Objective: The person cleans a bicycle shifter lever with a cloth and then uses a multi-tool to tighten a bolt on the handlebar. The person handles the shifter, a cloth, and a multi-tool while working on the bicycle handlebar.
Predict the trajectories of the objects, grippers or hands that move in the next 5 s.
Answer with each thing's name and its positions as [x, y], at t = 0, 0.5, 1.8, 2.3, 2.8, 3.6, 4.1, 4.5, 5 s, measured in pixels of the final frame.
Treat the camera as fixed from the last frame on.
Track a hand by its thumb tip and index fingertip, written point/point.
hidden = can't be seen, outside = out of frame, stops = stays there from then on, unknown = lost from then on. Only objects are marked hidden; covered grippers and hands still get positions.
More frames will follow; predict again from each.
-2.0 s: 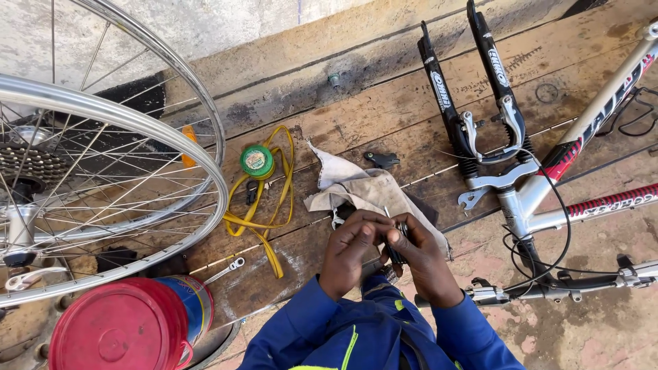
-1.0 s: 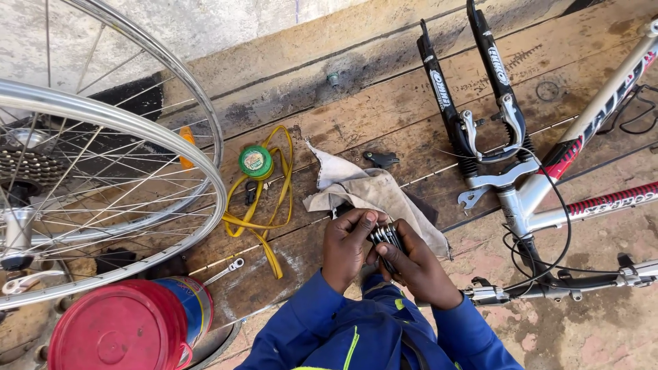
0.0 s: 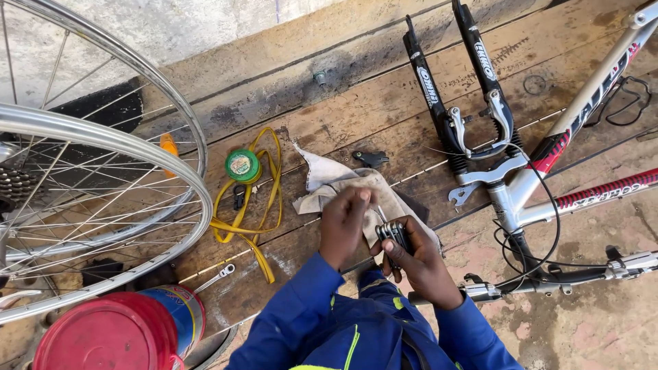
folding bicycle multi-tool: [394, 237] [425, 239] [426, 176] stops
black plastic shifter cover: [370, 158] [378, 158] [330, 197] [317, 207] [317, 198] [335, 195] [333, 200] [360, 191] [391, 205]
dirty off-white cloth: [355, 183] [355, 183] [372, 196] [354, 213] [357, 188] [356, 186] [347, 191] [369, 223] [356, 199]
left hand: [366, 194]/[376, 204] [378, 167]/[369, 150] [339, 202]/[326, 189] [325, 212]/[311, 194] [322, 209]/[313, 190] [335, 206]/[335, 185] [331, 211]/[333, 190] [361, 201]/[359, 178] [396, 215]/[386, 191]
right hand: [384, 242]/[382, 234] [413, 237]/[410, 230] [374, 246]/[368, 252] [330, 168]/[306, 160] [374, 164]/[394, 160] [368, 195]/[377, 195] [358, 183]/[367, 186] [370, 199]/[359, 188] [398, 222]/[390, 194]

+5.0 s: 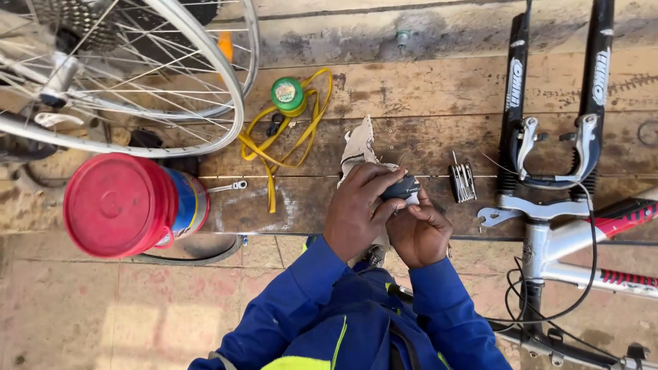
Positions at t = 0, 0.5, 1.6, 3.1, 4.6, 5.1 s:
black plastic shifter cover: [401, 188] [391, 177] [377, 166] [377, 178] [371, 191] [373, 186]
dirty off-white cloth: [365, 164] [368, 156] [387, 181] [394, 192] [385, 202] [387, 206]
left hand: [403, 201]/[403, 172] [396, 192]/[392, 161] [383, 174]/[378, 146] [384, 186]/[380, 160] [379, 196]/[382, 174] [376, 193]/[377, 170]
right hand: [405, 212]/[410, 181] [398, 212]/[395, 173] [404, 178]/[403, 165] [420, 172]/[414, 179] [401, 183]/[389, 192] [409, 197]/[387, 185]

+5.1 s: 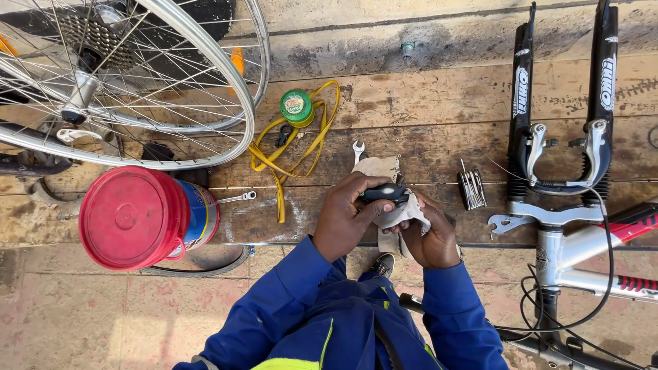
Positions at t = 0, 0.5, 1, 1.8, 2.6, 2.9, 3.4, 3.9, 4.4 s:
black plastic shifter cover: [385, 193] [390, 199] [387, 197] [397, 207] [388, 206] [392, 203] [400, 195] [422, 197] [415, 179]
dirty off-white cloth: [398, 213] [402, 216] [395, 217] [410, 231] [396, 230] [401, 227] [410, 220] [439, 211] [416, 201]
left hand: [388, 200]/[388, 177] [394, 203]/[394, 183] [387, 202]/[388, 179] [393, 212]/[393, 200] [388, 213]/[386, 197] [391, 208]/[389, 194] [402, 204]/[399, 187] [427, 206]/[426, 188] [417, 187]/[418, 167]
right hand: [420, 204]/[397, 192] [413, 215]/[398, 196] [406, 210]/[392, 191] [420, 214]/[404, 200] [406, 205]/[391, 197] [410, 206]/[395, 199] [418, 200]/[406, 189] [435, 209]/[432, 195] [428, 198]/[425, 181]

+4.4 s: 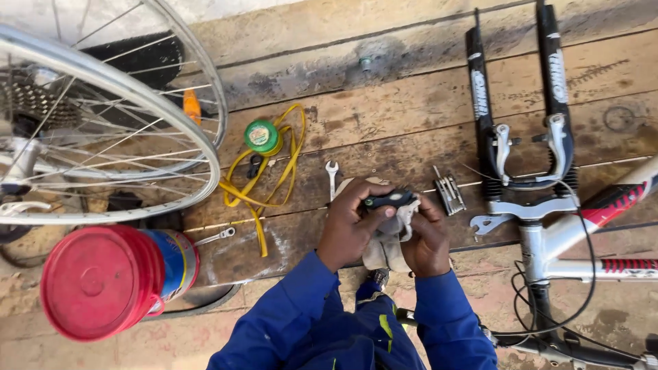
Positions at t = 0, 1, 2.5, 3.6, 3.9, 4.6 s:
folding bicycle multi-tool: [448, 194] [448, 194] [448, 194] [447, 188] [468, 205] [488, 269]
black plastic shifter cover: [389, 199] [365, 207] [385, 225] [385, 224] [388, 227] [413, 233]
left hand: [392, 207]/[390, 186] [370, 214]/[362, 192] [394, 231]/[387, 211] [392, 226]/[382, 211] [398, 230]/[388, 214] [417, 239]/[417, 223]
right hand: [406, 214]/[400, 197] [408, 213]/[404, 199] [420, 220]/[418, 215] [442, 201]/[462, 180] [476, 210]/[469, 187] [471, 268]/[475, 250]

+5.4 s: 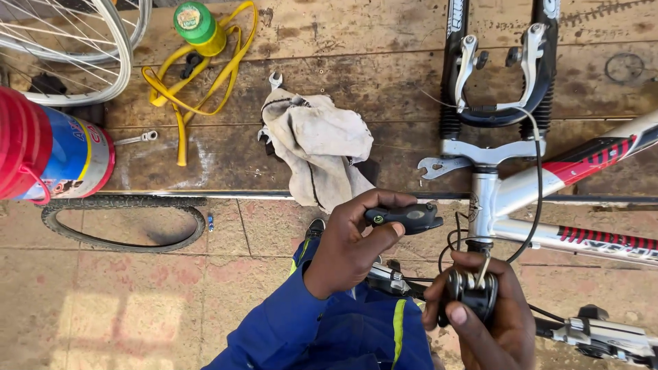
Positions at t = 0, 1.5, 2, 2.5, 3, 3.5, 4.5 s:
folding bicycle multi-tool: [470, 295] [434, 318] [431, 312] [456, 323] [522, 329] [537, 326] [523, 322]
black plastic shifter cover: [404, 218] [419, 231] [426, 229] [441, 232] [464, 249] [490, 256] [468, 254]
left hand: [400, 224]/[411, 203] [412, 234]/[425, 218] [419, 230]/[423, 206] [432, 237]/[437, 208] [449, 254]/[461, 215] [472, 257]/[483, 215] [461, 264]/[474, 233]
right hand: [455, 301]/[458, 258] [422, 326]/[437, 273] [418, 323]/[435, 271] [439, 328]/[455, 278] [486, 323]/[522, 302] [504, 308]/[537, 296] [493, 304]/[528, 285]

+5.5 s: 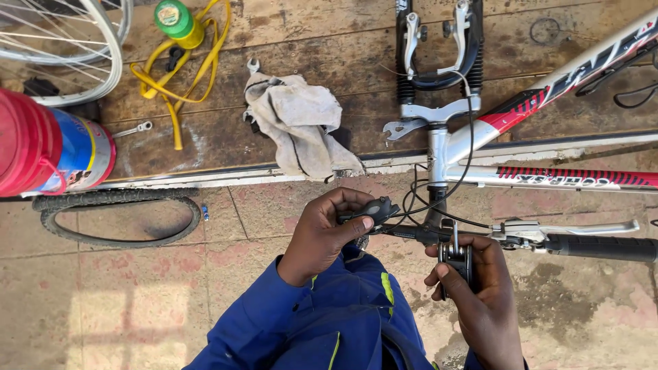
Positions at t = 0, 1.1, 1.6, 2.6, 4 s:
folding bicycle multi-tool: [455, 265] [568, 333] [563, 317] outside [621, 292]
black plastic shifter cover: [372, 213] [445, 274] [465, 275] [515, 260] [537, 259]
left hand: [371, 220]/[372, 204] [443, 284]/[437, 254] [461, 290]/[450, 262] [517, 272]/[489, 252] [536, 271]/[505, 262]
right hand: [443, 266]/[457, 246] [547, 316]/[552, 308] [525, 316]/[536, 289] [626, 275]/[610, 243] [576, 295]/[575, 278]

